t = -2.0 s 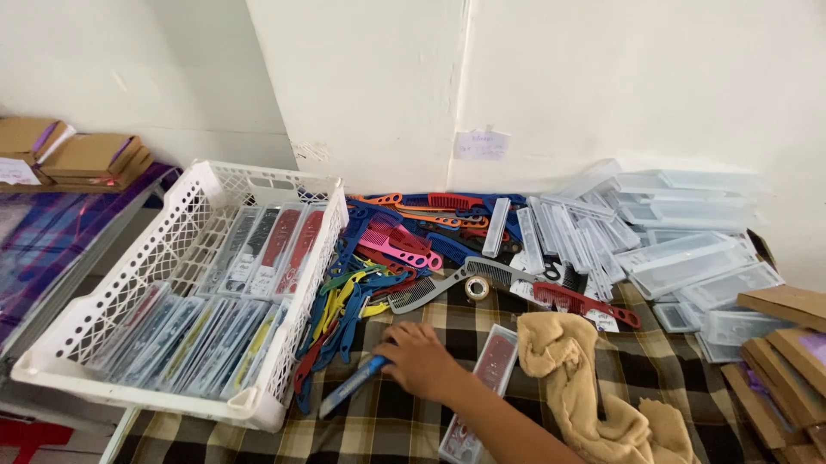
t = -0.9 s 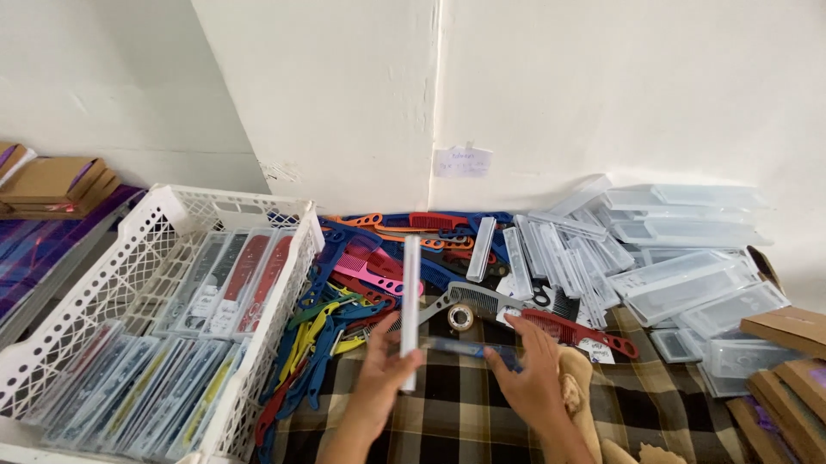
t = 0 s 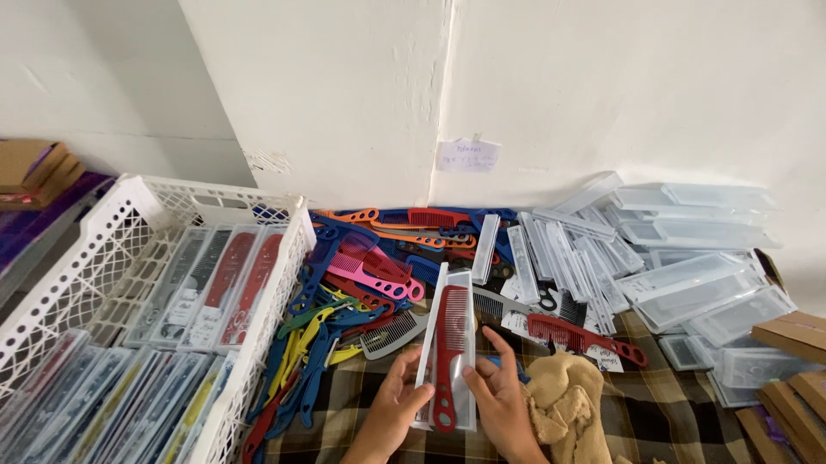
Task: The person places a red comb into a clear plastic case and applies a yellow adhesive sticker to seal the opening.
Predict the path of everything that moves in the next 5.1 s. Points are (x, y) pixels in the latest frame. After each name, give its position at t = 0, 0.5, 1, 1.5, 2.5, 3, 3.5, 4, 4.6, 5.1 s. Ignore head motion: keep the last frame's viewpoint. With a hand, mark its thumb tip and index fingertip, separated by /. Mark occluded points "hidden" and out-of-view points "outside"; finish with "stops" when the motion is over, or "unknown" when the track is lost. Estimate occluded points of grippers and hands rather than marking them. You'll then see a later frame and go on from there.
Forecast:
clear plastic case with red comb: (448, 351) (459, 351) (457, 357) (453, 359) (404, 346) (383, 370) (381, 370) (388, 378) (409, 294) (429, 273)
left hand: (431, 380)/(429, 348) (463, 408)/(450, 358) (449, 390)/(446, 367) (446, 396)/(440, 381) (420, 378)/(412, 350) (422, 384)/(413, 361) (412, 374)/(405, 358) (418, 380)/(414, 364) (429, 291)/(433, 292) (446, 280)/(443, 282)
right hand: (470, 366)/(484, 329) (458, 378)/(464, 355) (456, 377)/(468, 356) (463, 376)/(471, 357) (454, 391)/(438, 392) (454, 390)/(461, 388) (471, 364)/(470, 376) (469, 376)/(466, 390) (482, 300)/(469, 311) (468, 280)/(467, 282)

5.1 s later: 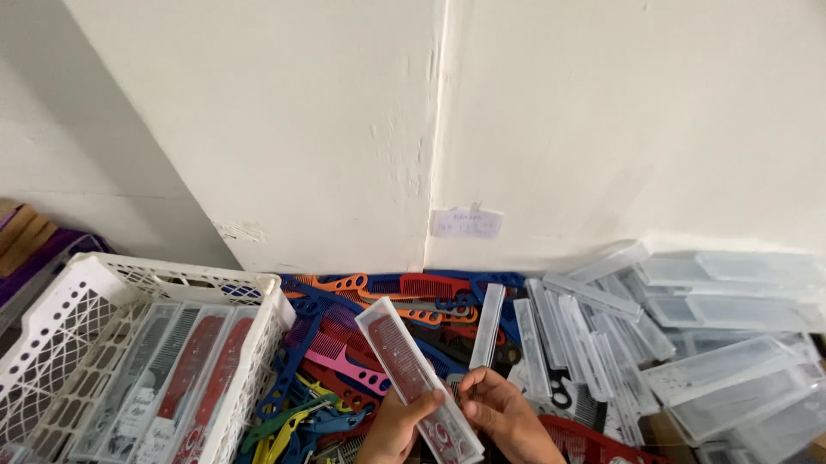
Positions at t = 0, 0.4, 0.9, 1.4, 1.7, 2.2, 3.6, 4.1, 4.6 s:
clear plastic case with red comb: (418, 383) (412, 371) (428, 372) (437, 364) (440, 362) (431, 376) (458, 385) (419, 367) (423, 384)
left hand: (440, 385)/(438, 378) (432, 373)/(439, 380) (438, 377)/(437, 346) (435, 368)/(436, 334) (444, 374)/(434, 332) (452, 388)/(445, 372) (475, 419)/(475, 378) (434, 376)/(435, 365) (436, 385)/(436, 382)
right hand: (464, 395)/(464, 389) (447, 403)/(450, 382) (451, 391)/(448, 378) (444, 390)/(442, 367) (451, 382)/(449, 369) (456, 376)/(451, 384) (495, 365)/(500, 330) (451, 394)/(452, 382) (452, 393)/(449, 392)

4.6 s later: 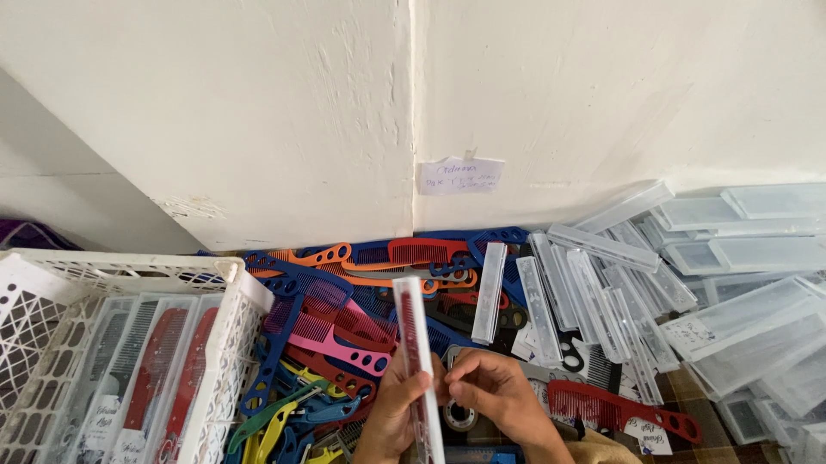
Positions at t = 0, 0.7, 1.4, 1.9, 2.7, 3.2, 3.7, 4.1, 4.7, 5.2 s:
clear plastic case with red comb: (418, 374) (434, 376) (442, 376) (446, 375) (406, 365) (456, 374) (473, 383) stops
small yellow tape roll: (460, 415) (460, 415) (460, 415) (460, 415) (462, 414) (534, 331) (499, 353) (473, 362) (475, 357) (471, 356)
left hand: (433, 375)/(433, 370) (444, 370)/(444, 350) (446, 373)/(451, 338) (441, 354)/(432, 314) (390, 351)/(419, 312) (455, 366)/(458, 333) (455, 373)/(450, 348) (457, 367)/(458, 350) stops
right hand: (452, 384)/(448, 383) (458, 369)/(458, 373) (463, 364)/(461, 365) (453, 372)/(450, 364) (456, 407)/(458, 399) (543, 325)/(539, 319) (516, 355)/(508, 337) (485, 374)/(476, 339) (492, 353)/(487, 336) (480, 373)/(483, 338)

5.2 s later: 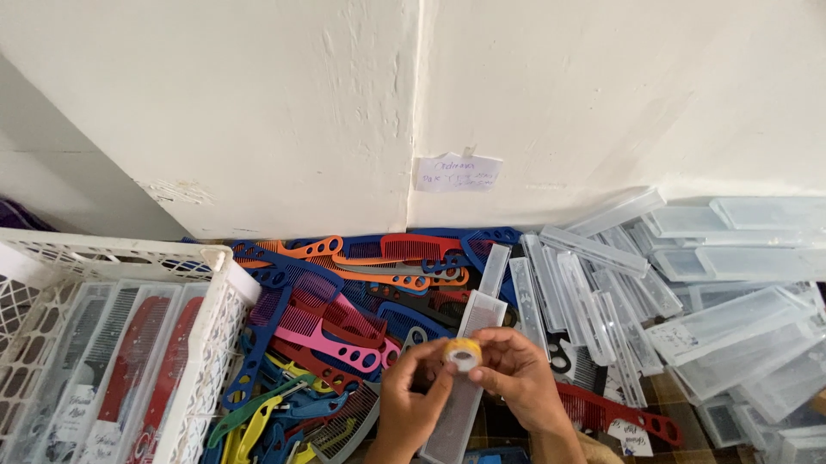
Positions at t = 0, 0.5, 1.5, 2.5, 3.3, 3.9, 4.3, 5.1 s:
left hand: (455, 367)/(448, 344) (471, 383)/(449, 341) (462, 370)/(447, 329) (442, 363)/(443, 353) (450, 367)/(458, 359) (457, 374)/(455, 366) (458, 376)/(457, 367) (450, 369)/(450, 366)
right hand: (471, 372)/(475, 338) (473, 363)/(467, 342) (460, 370)/(458, 344) (461, 363)/(461, 340) (460, 354)/(460, 337) (461, 349)/(457, 344) (460, 348)/(460, 340) (454, 352)/(450, 344)

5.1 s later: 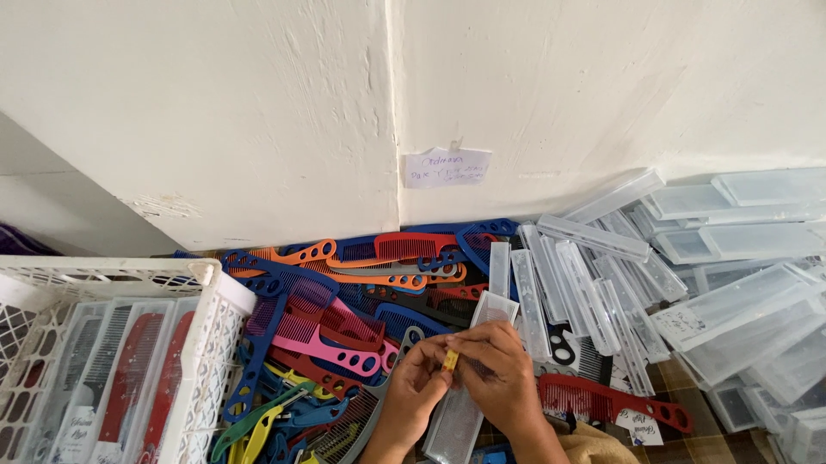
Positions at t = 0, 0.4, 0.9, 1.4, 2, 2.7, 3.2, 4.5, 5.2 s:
small yellow tape roll: (450, 361) (447, 359) (445, 361) (447, 356) (448, 355) (449, 354) (453, 356) (432, 352) (430, 353)
left hand: (449, 367)/(449, 365) (445, 371)/(441, 368) (442, 373)/(437, 372) (440, 364)/(438, 368) (436, 356)/(439, 365) (446, 363)/(446, 364) (446, 366)/(448, 359) (441, 363)/(434, 338) (421, 355)/(426, 330)
right hand: (451, 351)/(446, 343) (450, 353)/(446, 338) (447, 354)/(448, 338) (446, 354)/(454, 348) (449, 354)/(454, 347) (448, 350)/(453, 340) (455, 346)/(446, 335) (446, 359)/(439, 352) (441, 365)/(430, 350)

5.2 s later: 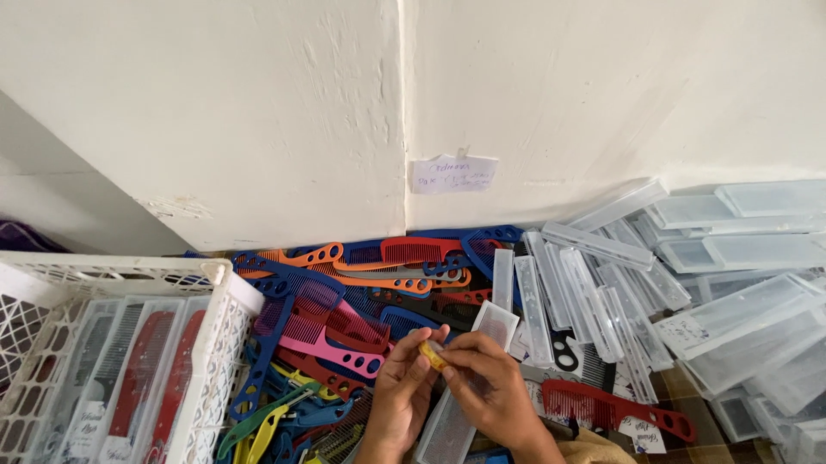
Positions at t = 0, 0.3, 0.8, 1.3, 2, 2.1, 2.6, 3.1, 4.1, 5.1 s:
small yellow tape roll: (434, 356) (437, 360) (437, 362) (442, 364) (448, 370) (448, 370) (445, 369) (444, 368) (454, 375) (457, 380)
left hand: (425, 358)/(429, 333) (433, 362)/(437, 340) (429, 359)/(438, 339) (434, 363)/(441, 344) (444, 372)/(450, 353) (444, 370)/(450, 350) (436, 364)/(442, 350) (435, 364)/(442, 348) (450, 375)/(454, 358) (452, 378)/(457, 361)
right hand: (444, 367)/(434, 352) (447, 372)/(440, 366) (447, 376)/(438, 363) (448, 379)/(444, 369) (451, 376)/(459, 379) (450, 377)/(457, 378) (451, 381)/(451, 374) (446, 381)/(451, 375) (454, 382)/(470, 382) (466, 379)/(474, 384)

